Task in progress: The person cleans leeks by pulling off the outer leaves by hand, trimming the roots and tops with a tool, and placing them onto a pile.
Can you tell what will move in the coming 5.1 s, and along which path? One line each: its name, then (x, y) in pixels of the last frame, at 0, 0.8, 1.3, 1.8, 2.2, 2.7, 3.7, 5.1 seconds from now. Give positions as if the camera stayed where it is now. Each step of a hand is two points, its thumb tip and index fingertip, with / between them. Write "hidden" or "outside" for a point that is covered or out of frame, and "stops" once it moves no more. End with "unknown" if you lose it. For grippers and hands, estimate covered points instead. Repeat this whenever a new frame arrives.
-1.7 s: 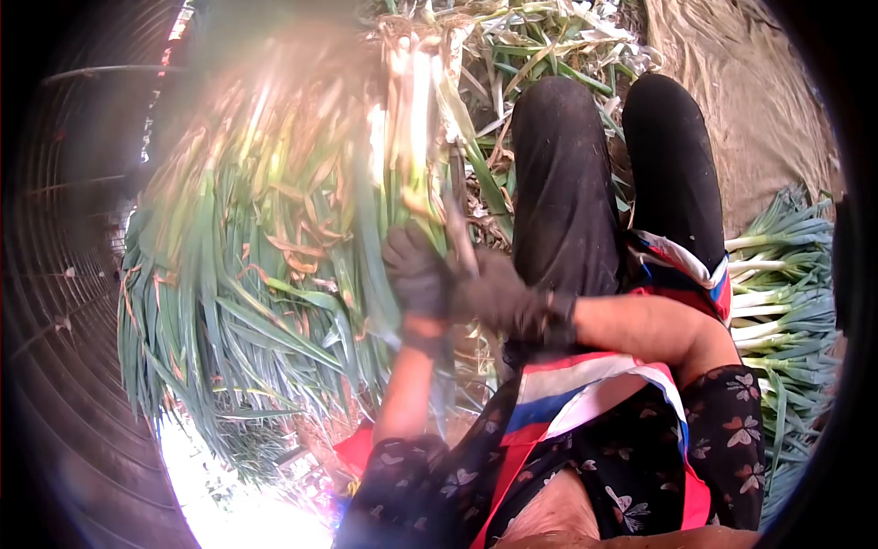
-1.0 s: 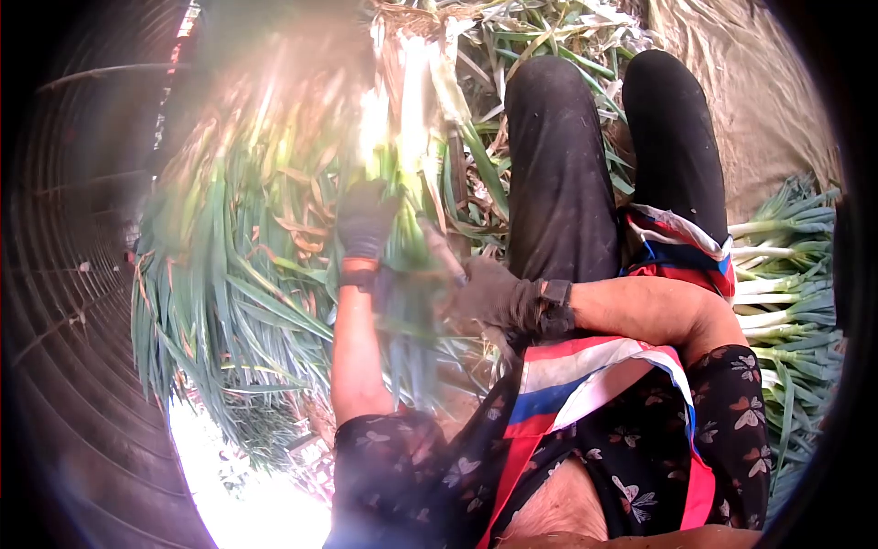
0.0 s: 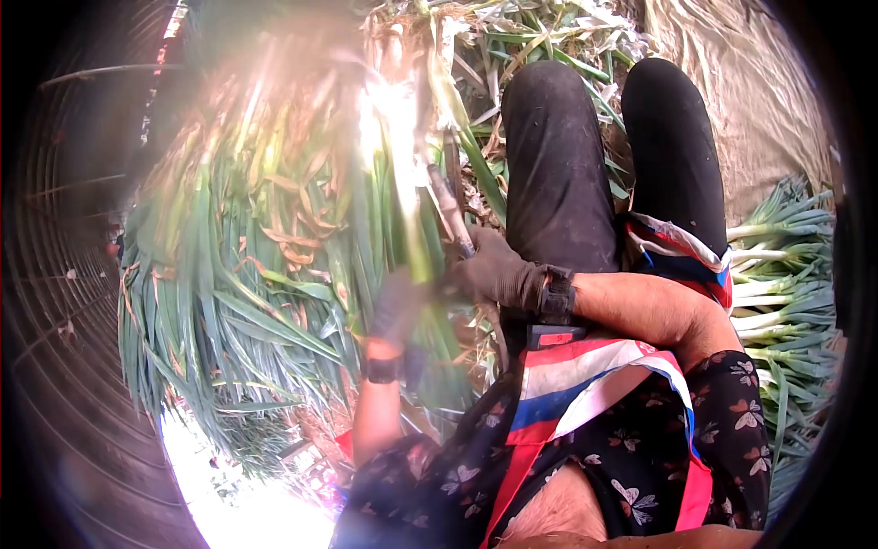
metal nozzle tool with hose: (451, 217) (448, 236) (409, 287) (485, 100) (450, 233) (441, 255) (447, 236) (439, 219)
leek: (414, 247) (372, 277) (246, 210) (250, 218) (324, 209) stops
leek: hidden hidden hidden hidden (397, 196) (398, 213) (402, 212) (380, 237)
left hand: (433, 283)/(431, 270) (389, 295)/(389, 277) (261, 207)/(262, 207) (269, 222)/(261, 207) (396, 227)/(390, 208) (399, 235)/(384, 220) (414, 225)/(403, 204) (382, 242)/(391, 232)
right hand: (444, 275)/(446, 250) (444, 290)/(444, 258) (429, 343)/(419, 315) (450, 148)/(453, 147) (442, 295)/(446, 281) (446, 314)/(445, 295) (445, 289)/(451, 279) (437, 274)/(443, 259)

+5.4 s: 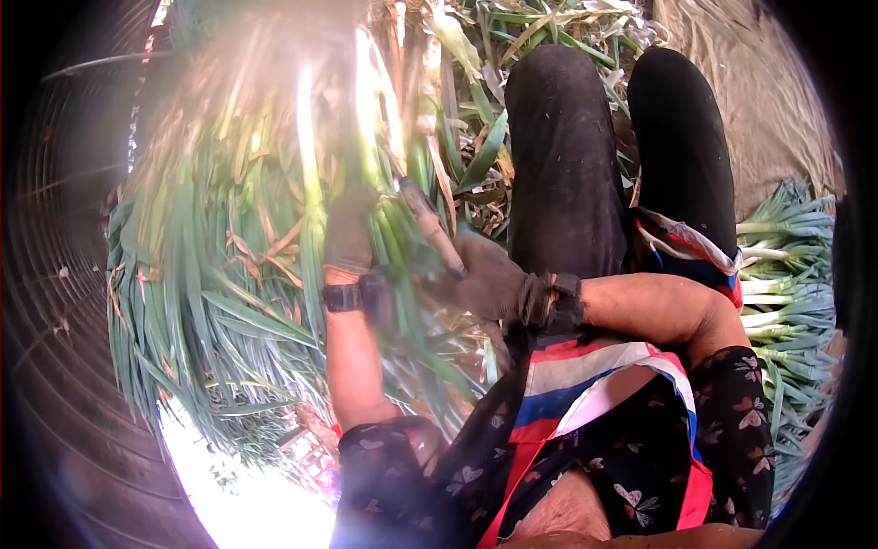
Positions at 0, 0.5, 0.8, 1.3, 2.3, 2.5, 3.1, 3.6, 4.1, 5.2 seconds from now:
metal nozzle tool with hose: (435, 233) (435, 269) (445, 243) (431, 264) (474, 192) (475, 182) (476, 162) (460, 114) (447, 192) (460, 169)
leek: (375, 185) (375, 189) (315, 203) (246, 201) (284, 208) stops
leek: hidden hidden hidden hidden (427, 125) (424, 120) (429, 153) (432, 186) (409, 121) (424, 107)
left hand: (369, 191)/(375, 184) (367, 201)/(363, 175) (306, 224)/(293, 187) (219, 211)/(213, 181) (416, 159)/(417, 145) (432, 131)/(421, 124) (434, 165)/(422, 169) (442, 208)/(438, 196) (418, 140)/(405, 136) (431, 121)/(423, 111)
right hand: (427, 288)/(440, 269) (447, 331)/(447, 298) (455, 311)/(445, 278) (459, 331)/(452, 310) (454, 253)/(460, 244) (452, 243)/(457, 236) (455, 218)/(458, 215) (460, 195)/(448, 184) (427, 246)/(441, 231) (448, 232)/(453, 223)

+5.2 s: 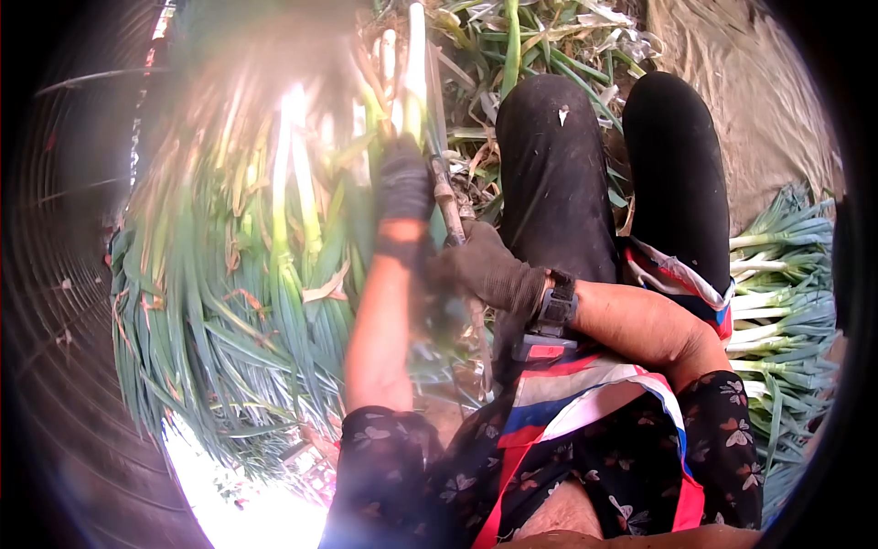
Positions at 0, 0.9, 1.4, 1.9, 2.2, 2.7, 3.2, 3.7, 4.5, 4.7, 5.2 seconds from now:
metal nozzle tool with hose: (447, 206) (440, 243) (451, 217) (438, 223) (436, 242) (434, 243) (436, 254) (438, 253) (450, 227) (439, 248) (441, 238)
leek: (412, 144) (419, 215) (425, 263) (424, 272) (400, 283) (221, 285) (284, 291) stops
leek: hidden hidden hidden hidden hidden (407, 188) (407, 188) (396, 202) (368, 148) (405, 166) (420, 192)
left hand: (420, 156)/(412, 145) (432, 222)/(428, 212) (446, 295)/(440, 283) (440, 301)/(437, 295) (411, 284)/(406, 266) (236, 272)/(234, 267) (360, 236)/(359, 219) (399, 236)/(396, 224) (384, 148)/(374, 143) (383, 156)/(374, 149) (417, 237)/(401, 220)
right hand: (436, 269)/(442, 259) (436, 298)/(443, 280) (438, 273)/(439, 260) (433, 278)/(441, 268) (433, 293)/(436, 286) (439, 305)/(440, 297) (446, 315)/(436, 312) (436, 309)/(434, 303) (429, 290)/(437, 274) (431, 305)/(443, 290) (437, 299)/(442, 285)

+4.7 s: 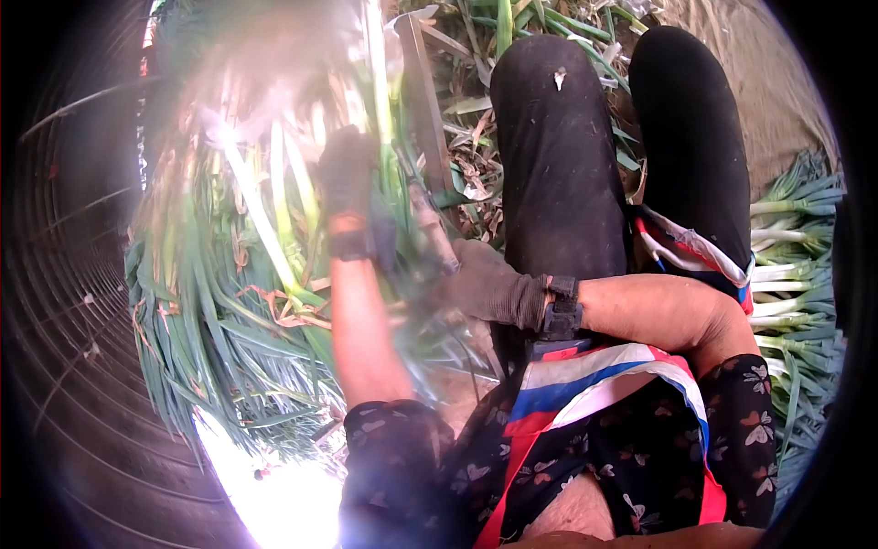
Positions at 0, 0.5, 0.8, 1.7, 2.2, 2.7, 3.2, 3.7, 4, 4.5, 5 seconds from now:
metal nozzle tool with hose: (434, 231) (434, 220) (429, 207) (438, 191) (434, 184) (412, 197) (420, 207) (447, 174) (421, 218) outside outside
leek: (386, 151) (395, 181) (398, 183) (413, 217) (419, 227) (382, 243) (401, 238) (388, 268) (388, 274) (354, 328) (417, 286)
left hand: (372, 139)/(362, 133) (414, 218)/(395, 202) (425, 231)/(411, 216) (427, 243)/(422, 225) (435, 262)/(427, 247) (413, 251)/(414, 240) (443, 245)/(433, 243) (446, 251)/(417, 242) (442, 256)/(403, 234) (429, 295)/(404, 291) (465, 288)/(442, 282)
right hand: (428, 290)/(442, 273) (433, 284)/(440, 268) (424, 267)/(436, 258) (423, 237)/(438, 231) (430, 244)/(430, 239) (427, 262)/(425, 256) (420, 264)/(433, 249) (436, 242)/(433, 242) (429, 286)/(421, 275) (555, 84)/(557, 86) (523, 25)/outside

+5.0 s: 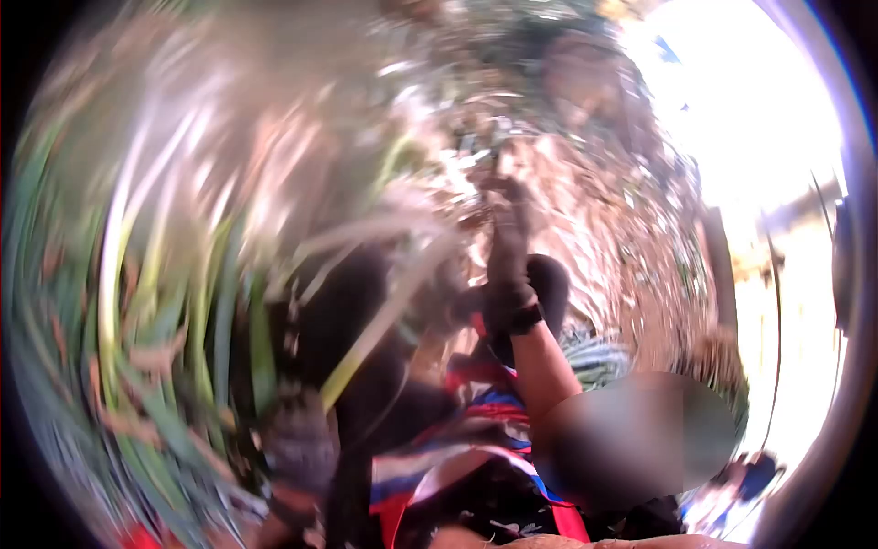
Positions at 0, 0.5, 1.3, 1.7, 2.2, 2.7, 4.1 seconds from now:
leek: (333, 387) (316, 407) (476, 250) (661, 418) (566, 464) hidden hidden
left hand: (321, 406)/(302, 396) (321, 419)/(295, 414) (247, 366)/(235, 355) (264, 363)/(245, 353) (190, 352)/(170, 330) (143, 357)/(119, 337) (139, 258)/(135, 236)
right hand: (462, 223)/(468, 207) (502, 70)/(501, 63) (619, 233)/(620, 223) (608, 433)/(611, 431) (506, 467)/(510, 467) (552, 415)/(553, 418) (176, 194)/(165, 198)

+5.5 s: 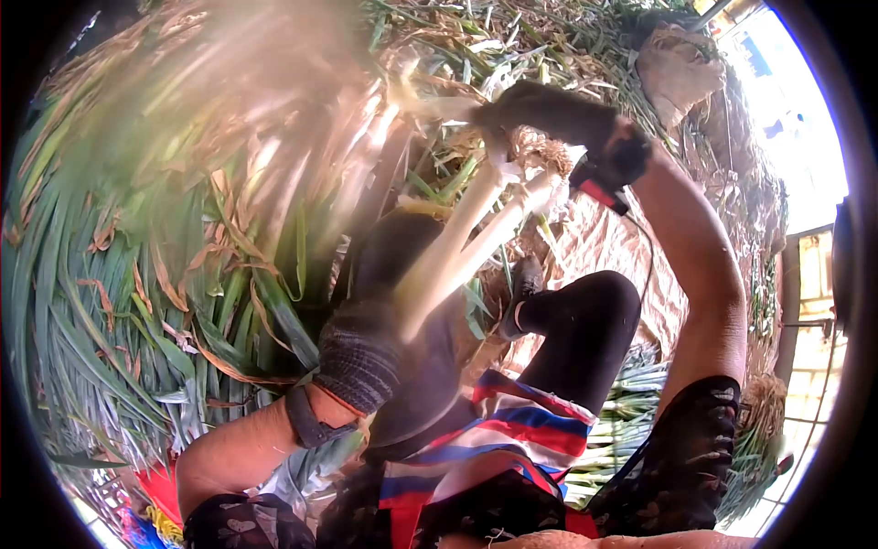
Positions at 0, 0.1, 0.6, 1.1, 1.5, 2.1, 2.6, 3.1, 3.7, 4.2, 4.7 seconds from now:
bunch of leeks: (405, 313) (406, 315) (387, 314) (389, 312) (382, 315) (389, 310) (386, 306) (388, 326) (343, 376) (388, 212) outside
left hand: (411, 332)/(380, 308) (415, 333)/(384, 311) (400, 336)/(369, 304) (393, 335)/(370, 302) (385, 337)/(363, 304) (404, 332)/(371, 305) (410, 322)/(375, 285) (405, 318)/(394, 295) (292, 375)/(294, 339) (190, 387)/(187, 383) (543, 72)/(677, 46)
right hand: (506, 119)/(494, 116) (478, 134)/(481, 136) (558, 155)/(552, 130) (549, 150)/(548, 144) (497, 146)/(501, 131) (481, 159)/(482, 141) (573, 118)/(584, 109) (433, 245)/(392, 235) (465, 242)/(426, 224) (549, 124)/(525, 81) unknown

